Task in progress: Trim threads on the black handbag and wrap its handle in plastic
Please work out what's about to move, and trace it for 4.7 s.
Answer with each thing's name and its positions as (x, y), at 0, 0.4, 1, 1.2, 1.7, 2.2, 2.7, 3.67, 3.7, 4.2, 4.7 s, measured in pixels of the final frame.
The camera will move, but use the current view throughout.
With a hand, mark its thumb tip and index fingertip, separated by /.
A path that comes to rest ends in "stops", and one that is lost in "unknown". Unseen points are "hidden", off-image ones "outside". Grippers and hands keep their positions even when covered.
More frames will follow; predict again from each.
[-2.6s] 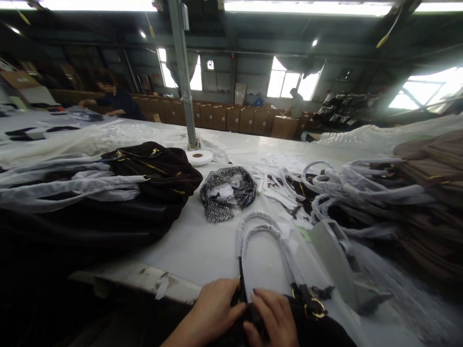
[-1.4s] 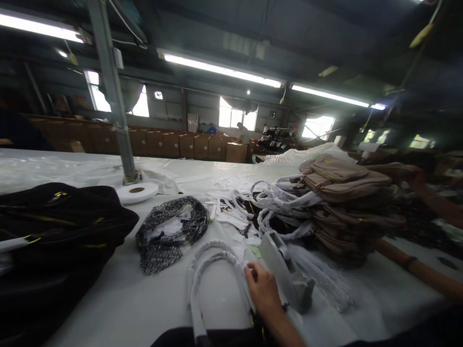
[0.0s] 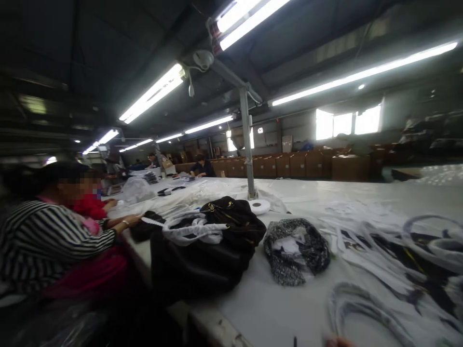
small white wrapping piece: hidden outside (302, 337) (301, 339) (298, 344) outside outside outside outside outside outside

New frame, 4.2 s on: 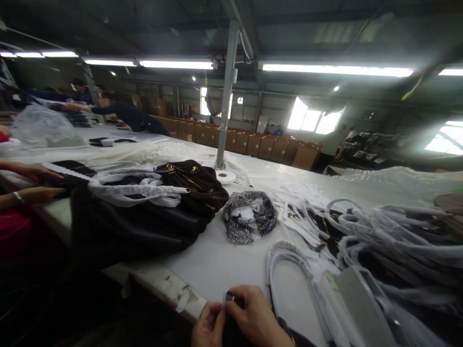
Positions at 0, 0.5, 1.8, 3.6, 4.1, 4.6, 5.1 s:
black handbag with wrapped handles: (239, 335) (240, 337) (244, 339) hidden hidden (273, 341) (248, 345)
left hand: (228, 308)/(225, 312) (232, 308)/(230, 310) (233, 312)/(232, 305) unknown
right hand: (233, 304)/(236, 315) (236, 302)/(233, 311) (235, 296)/(235, 311) outside outside unknown

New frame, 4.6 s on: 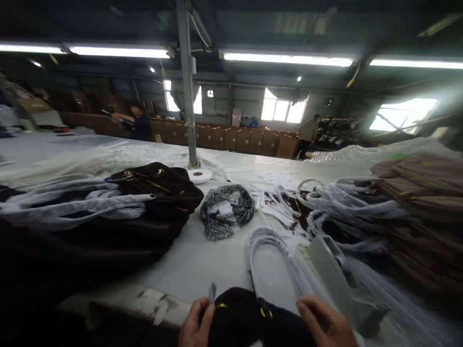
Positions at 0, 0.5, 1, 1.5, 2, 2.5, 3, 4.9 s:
black handbag with wrapped handles: (253, 320) (230, 331) (230, 329) (223, 330) (229, 327) (251, 318) (251, 315) (260, 326)
left hand: (217, 300)/(217, 300) (213, 302)/(215, 303) (212, 304)/(215, 306) (210, 299)/(210, 303) (211, 303)/(215, 311) (209, 302)/(213, 307) (210, 306)/(213, 311) (216, 306)/(214, 297)

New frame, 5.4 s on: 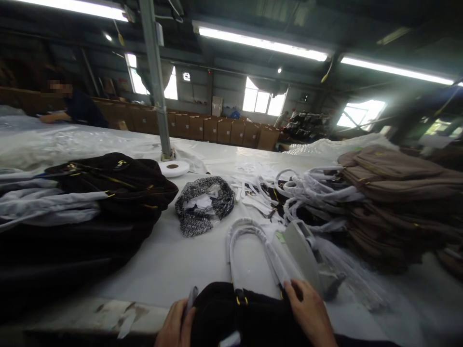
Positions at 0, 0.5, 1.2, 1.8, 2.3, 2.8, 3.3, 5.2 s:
black handbag with wrapped handles: (246, 318) (232, 326) (252, 300) (260, 280) (270, 309) (272, 287) (281, 296) hidden
right hand: (287, 282)/(287, 282) (278, 284)/(279, 288) (268, 225)/(267, 230) (274, 223)/(270, 217) (290, 224)/(283, 209) (291, 238)/(285, 233) (286, 216)/(288, 220) (255, 203)/(257, 204)

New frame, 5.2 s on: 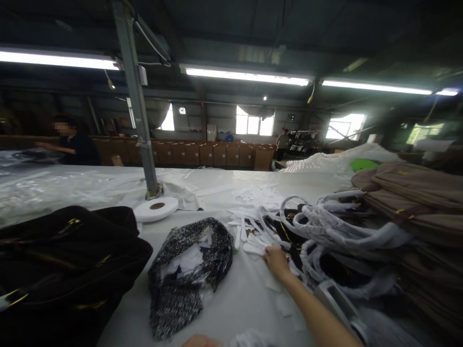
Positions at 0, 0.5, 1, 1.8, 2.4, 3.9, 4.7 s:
black handbag with wrapped handles: hidden (267, 344) outside outside hidden outside hidden
white wrapping strip: (255, 250) (302, 308) outside outside outside outside (275, 277)
right hand: (262, 252)/(265, 252) (305, 308)/(296, 286) outside unknown

